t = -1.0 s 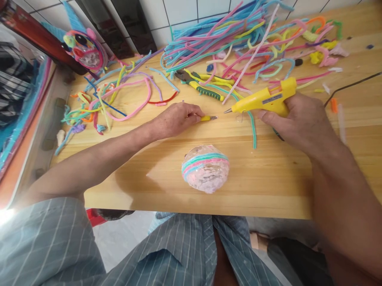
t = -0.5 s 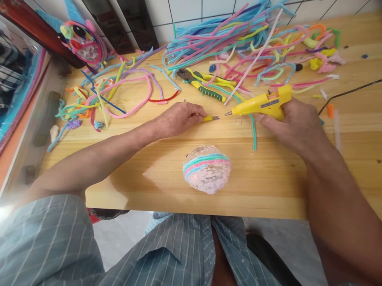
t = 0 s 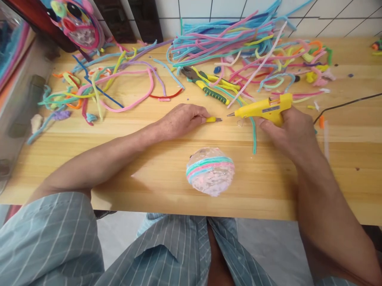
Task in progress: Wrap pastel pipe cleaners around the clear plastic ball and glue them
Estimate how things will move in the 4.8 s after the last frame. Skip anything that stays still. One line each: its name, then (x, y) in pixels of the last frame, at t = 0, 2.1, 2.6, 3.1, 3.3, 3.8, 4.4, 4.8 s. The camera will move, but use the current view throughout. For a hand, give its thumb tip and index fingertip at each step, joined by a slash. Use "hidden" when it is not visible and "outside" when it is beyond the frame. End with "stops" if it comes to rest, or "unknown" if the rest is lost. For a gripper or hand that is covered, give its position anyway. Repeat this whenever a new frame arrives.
yellow hot glue gun: (267, 109) (264, 111) (264, 110) (261, 112) (259, 112) (260, 111) (261, 110) (265, 108)

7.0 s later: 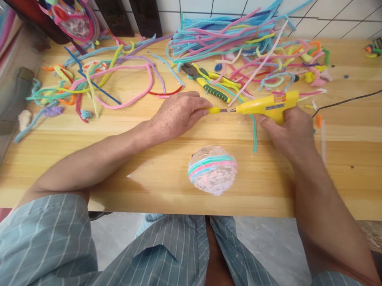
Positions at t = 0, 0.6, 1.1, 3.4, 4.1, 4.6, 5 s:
yellow hot glue gun: (270, 105) (270, 105) (273, 105) (283, 101) (286, 98) (284, 98) (283, 99)
left hand: (206, 110)/(210, 110) (206, 111)/(210, 111) (205, 110)/(210, 110) (213, 106)/(212, 108) (214, 110)/(213, 109) (211, 108)/(213, 107) (212, 106)/(213, 106)
right hand: (257, 117)/(262, 109) (256, 117)/(261, 107) (257, 116)/(262, 109) (263, 113)/(269, 117) (263, 110)/(273, 120) (262, 110)/(271, 120) (261, 111)/(267, 117)

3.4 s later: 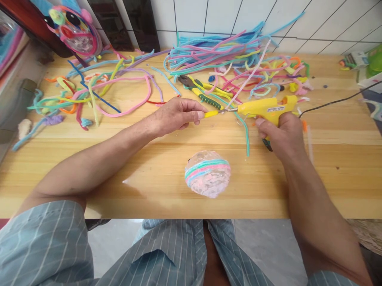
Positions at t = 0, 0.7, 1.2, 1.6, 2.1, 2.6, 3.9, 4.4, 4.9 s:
left hand: (207, 114)/(207, 115) (208, 118)/(208, 116) (205, 116)/(208, 115) (207, 114)/(207, 113) (204, 114)/(208, 113) (204, 116)/(208, 112) (207, 121)/(208, 119) (206, 118)/(197, 125) (207, 119)/(198, 126)

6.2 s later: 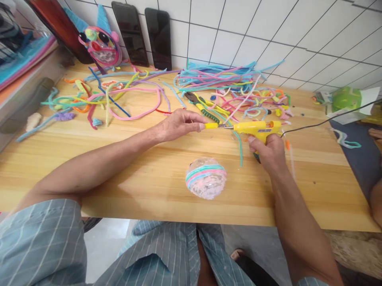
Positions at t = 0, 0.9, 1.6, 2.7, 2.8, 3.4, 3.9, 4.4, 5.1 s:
yellow hot glue gun: (260, 129) (269, 143) (262, 154) (258, 155) (258, 155) (258, 151) stops
yellow utility knife: (207, 126) (195, 160) (190, 173) (190, 168) (190, 168) (189, 158) (167, 132) stops
left hand: (207, 129)/(207, 126) (193, 161)/(191, 164) (187, 172)/(186, 177) (188, 167)/(186, 170) (187, 166)/(185, 170) (185, 158)/(184, 160) (187, 144)/(186, 123) (210, 194)/(213, 156) (206, 190)/(215, 155)
right hand: (244, 135)/(254, 145) (254, 155)/(258, 155) (245, 166)/(248, 161) (245, 162)/(248, 162) (245, 162)/(249, 163) (245, 160)/(254, 166) (244, 160)/(256, 166) (242, 160)/(254, 168) (243, 160)/(249, 164)

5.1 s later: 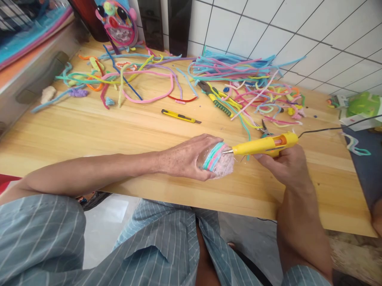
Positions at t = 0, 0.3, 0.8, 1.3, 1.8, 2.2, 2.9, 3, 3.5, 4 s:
yellow hot glue gun: (267, 145) (268, 145) (275, 136) (282, 133) (279, 143) (282, 122) (295, 146) (282, 147) (273, 149) (270, 148)
yellow utility knife: (181, 117) (181, 117) (189, 116) (207, 130) (208, 151) (222, 143) (215, 147) (213, 147) (209, 148) (208, 148)
left hand: (213, 177)/(225, 144) (212, 181)/(228, 144) (187, 115)/(186, 118) (204, 132)/(199, 137) (204, 148)/(202, 154) (218, 144)/(209, 151) (210, 150)/(201, 156) (208, 150)/(200, 154) (204, 151)/(195, 156) (203, 151)/(194, 155)
right hand: (253, 152)/(258, 156) (253, 152)/(259, 156) (257, 145)/(264, 151) (258, 142)/(266, 149) (259, 151)/(262, 153) (266, 133)/(267, 138) (277, 156)/(270, 157) (262, 159)/(261, 157) (255, 156)/(254, 154) (252, 154)/(255, 155)

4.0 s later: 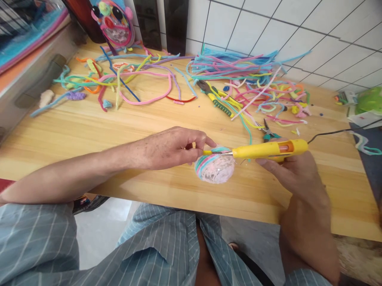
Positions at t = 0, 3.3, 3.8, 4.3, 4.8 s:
yellow hot glue gun: (272, 150) (265, 146) (266, 146) (271, 142) (265, 138)
yellow utility knife: (205, 153) (181, 108) (172, 107) stops
plastic ball wrapped with pipe cleaners: (214, 165) (213, 164) (215, 164) (217, 152) (219, 150)
left hand: (201, 155)/(192, 159) (183, 103)/(184, 104) (211, 187)/(224, 144) (215, 168)/(224, 136) (216, 167)/(224, 134)
right hand: (253, 156)/(257, 157) (249, 154)/(265, 165) (249, 155)/(261, 163) (253, 151)/(262, 159) (247, 150)/(258, 159)

